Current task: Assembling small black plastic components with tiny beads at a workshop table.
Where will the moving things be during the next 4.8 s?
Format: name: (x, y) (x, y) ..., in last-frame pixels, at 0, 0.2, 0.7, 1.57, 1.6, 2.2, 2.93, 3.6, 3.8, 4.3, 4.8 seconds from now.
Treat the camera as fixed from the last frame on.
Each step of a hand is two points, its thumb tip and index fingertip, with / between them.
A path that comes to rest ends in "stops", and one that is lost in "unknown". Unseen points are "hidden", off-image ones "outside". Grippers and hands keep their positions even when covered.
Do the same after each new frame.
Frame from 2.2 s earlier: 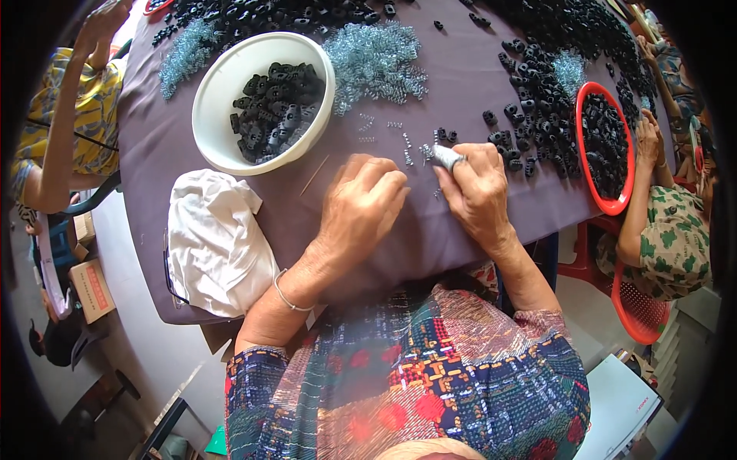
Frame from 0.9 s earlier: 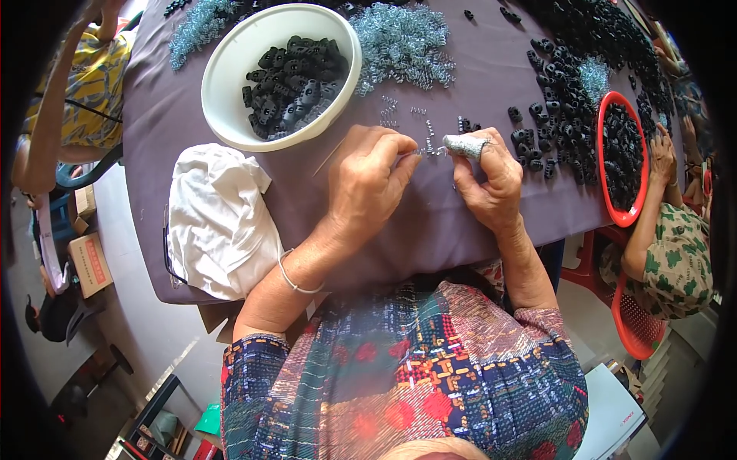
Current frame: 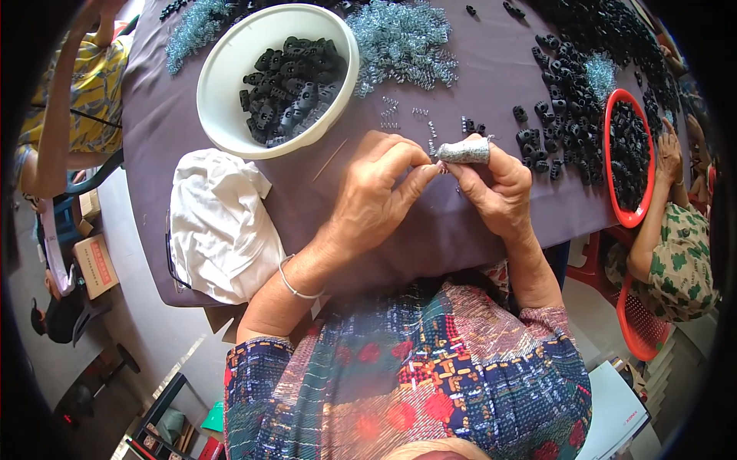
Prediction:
black plastic cord-lock housing: (519, 114) (519, 114) (519, 114) (519, 114) (519, 114) (519, 114) (519, 114) (516, 112) (511, 109) (456, 174) (416, 163)
left hand: (434, 174)/(422, 167) (431, 173)/(418, 169) (427, 180)/(423, 164) (398, 155)/(402, 143) (399, 154)/(403, 142) (403, 158)/(403, 145) (412, 156)/(408, 144) unknown
right hand: (448, 170)/(446, 151) (447, 171)/(447, 155) (452, 171)/(447, 155) (522, 126)/(530, 116) (521, 125)/(529, 115) (443, 156)/(453, 152) (450, 152)/(453, 144) (515, 119)/(526, 107) (509, 116)/(515, 98) (457, 182)/(465, 155) (468, 188)/(468, 176)

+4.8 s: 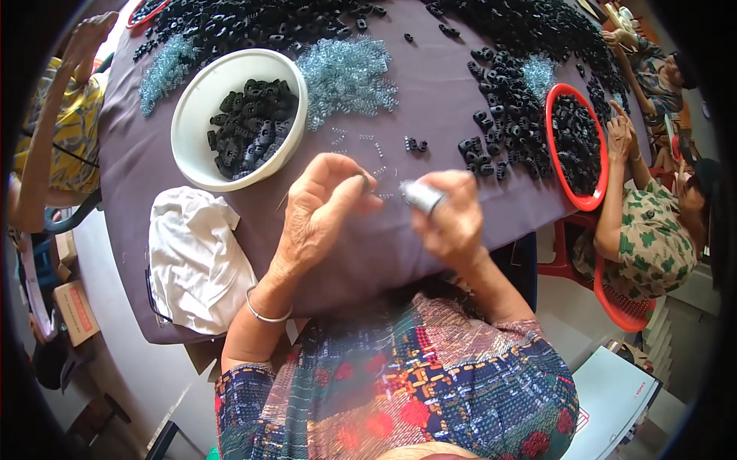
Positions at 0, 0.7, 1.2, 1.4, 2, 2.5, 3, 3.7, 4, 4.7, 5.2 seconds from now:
black plastic cord-lock housing: (365, 183) (393, 205) (384, 188) (379, 179) (386, 181) (387, 184) (387, 186) (378, 176) (381, 179) (389, 187) (388, 187)
small black plastic plunger: (412, 144) (412, 144) (412, 144) (412, 144) (412, 144) (412, 144) (412, 144) (412, 144) (415, 141) (397, 180) (389, 184)
small metal spring: (407, 144) (407, 144) (405, 141) (412, 139) (398, 169) (386, 182) hidden hidden hidden hidden hidden
left hand: (358, 180)/(358, 173) (390, 213)/(392, 204) (384, 197)/(386, 191) (377, 186)/(379, 180) (381, 187)/(382, 177) (384, 194)/(385, 181) (386, 196)/(384, 181) (375, 186)/(377, 177) (378, 189)/(379, 179) (386, 197)/(389, 184) (387, 196)/(388, 185)
right hand: (418, 200)/(415, 189) (419, 154)/(424, 141) (416, 150)/(419, 136) (422, 142)/(423, 130) (411, 169)/(410, 146) (411, 180)/(406, 163) (404, 187)/(400, 168) (422, 153)/(429, 139) (421, 148)/(425, 139) (414, 183)/(408, 161) (406, 189)/(401, 170)

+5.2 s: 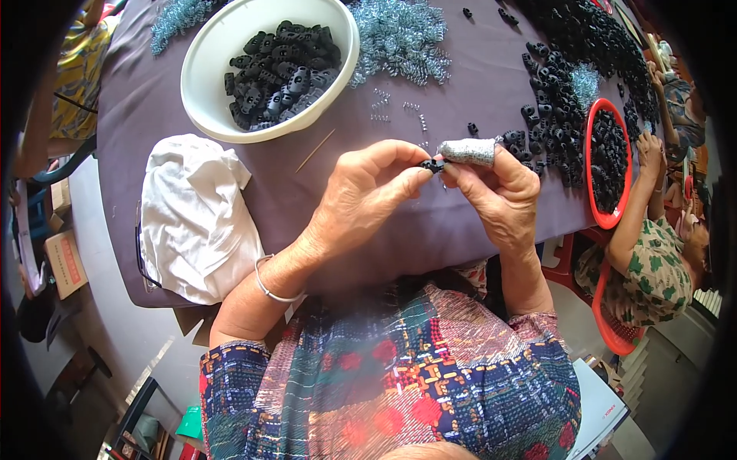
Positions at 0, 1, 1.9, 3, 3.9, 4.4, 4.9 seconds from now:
black plastic cord-lock housing: (428, 167) (430, 169) (424, 169) (414, 153) (415, 155) (415, 163) (418, 166)
small black plastic plunger: (439, 166) (438, 167) (427, 169) (416, 152) (418, 148) (419, 153) hidden
left hand: (426, 176)/(427, 164) (425, 180)/(426, 165) (419, 179)/(419, 165) (410, 164)/(410, 146) (409, 157)/(413, 156) (406, 161)/(412, 162) (410, 164)/(414, 167)
right hand: (447, 172)/(446, 151) (448, 173)/(443, 153) (440, 171)/(443, 162) (430, 159)/(437, 151) (412, 174)/(430, 146) (417, 176)/(428, 157) (418, 181)/(429, 165)

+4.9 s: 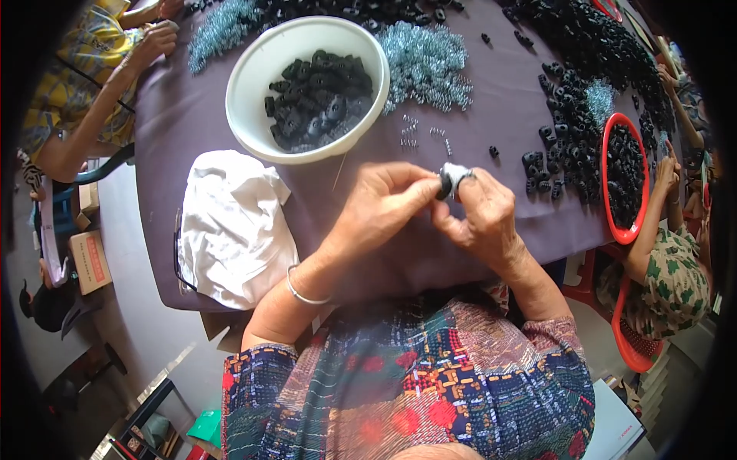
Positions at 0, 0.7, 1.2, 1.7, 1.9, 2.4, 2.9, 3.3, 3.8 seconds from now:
black plastic cord-lock housing: hidden hidden hidden hidden hidden hidden (433, 166) (435, 160) (448, 176)
small metal spring: (448, 146) (448, 146) (448, 146) (448, 146) (448, 146) (448, 146) (448, 146) (450, 149) (455, 177)
left hand: (436, 184)/(440, 186) (347, 118)/(326, 90) (440, 210)/(448, 198) (437, 204)/(443, 195) (442, 202)/(446, 192) (449, 199)/(459, 207) (428, 171)/(430, 165) (430, 164)/(433, 159) (440, 180)/(445, 173)
right hand: (444, 200)/(454, 184) (489, 159)/(499, 149) (524, 186)/(533, 181) (513, 152)/(523, 148) (516, 146)/(523, 143) (454, 209)/(468, 203) (461, 158)/(470, 151) (463, 162)/(468, 154) (470, 182)/(476, 172)

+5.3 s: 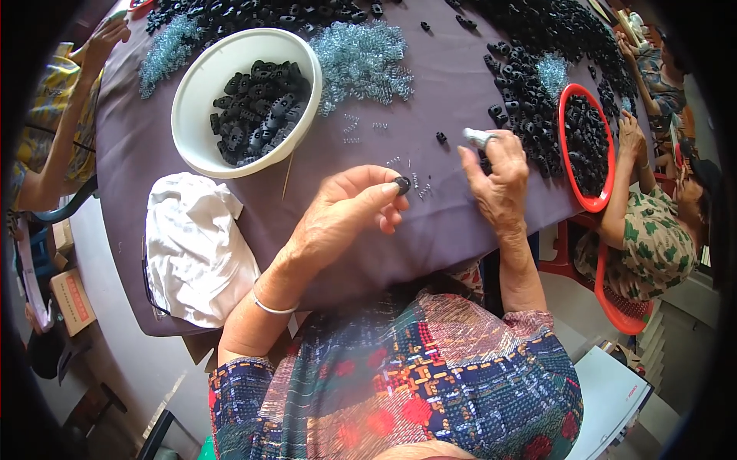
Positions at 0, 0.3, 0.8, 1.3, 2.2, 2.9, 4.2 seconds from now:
black plastic cord-lock housing: (402, 184) (398, 179) (407, 185) (412, 190) (399, 180) (383, 166) (398, 177)
small black plastic plunger: (441, 137) (437, 136) (425, 180) (420, 188) (403, 180) (388, 166) (399, 169)
left hand: (389, 184)/(400, 187) (386, 180)/(397, 181) (402, 188)/(408, 184) (407, 194)/(413, 188) (397, 186)/(400, 182) (384, 173)/(385, 161) (386, 179)/(397, 176)
right hand: (463, 153)/(472, 140) (439, 144)/(448, 140) (431, 181)/(428, 163) (430, 192)/(427, 174) (416, 176)/(417, 168) (402, 166)/(405, 159) (397, 193)/(406, 159)

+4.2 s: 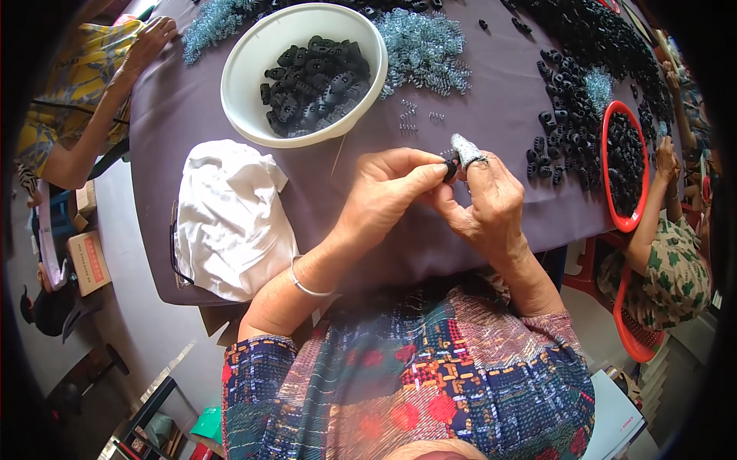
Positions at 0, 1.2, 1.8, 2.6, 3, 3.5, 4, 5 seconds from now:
black plastic cord-lock housing: (449, 169) (444, 180) (448, 171) (457, 180) (459, 191) (455, 201) (412, 165) hidden
small black plastic plunger: (454, 161) hidden (453, 163) (461, 171) (464, 182) hidden hidden hidden
left hand: (438, 169)/(447, 167) (439, 181)/(444, 177) (436, 171)/(444, 169) (445, 179)/(454, 175) (447, 179)/(457, 188) (451, 204)/(455, 207) (406, 166)/(410, 153) (423, 166)/(436, 153)
right hand: (445, 185)/(459, 152) (443, 188)/(457, 180) (444, 180)/(454, 152) (465, 204)/(484, 161) (453, 204)/(466, 175) (449, 209)/(468, 200) (535, 178)/(549, 166) (522, 166)/(537, 152)

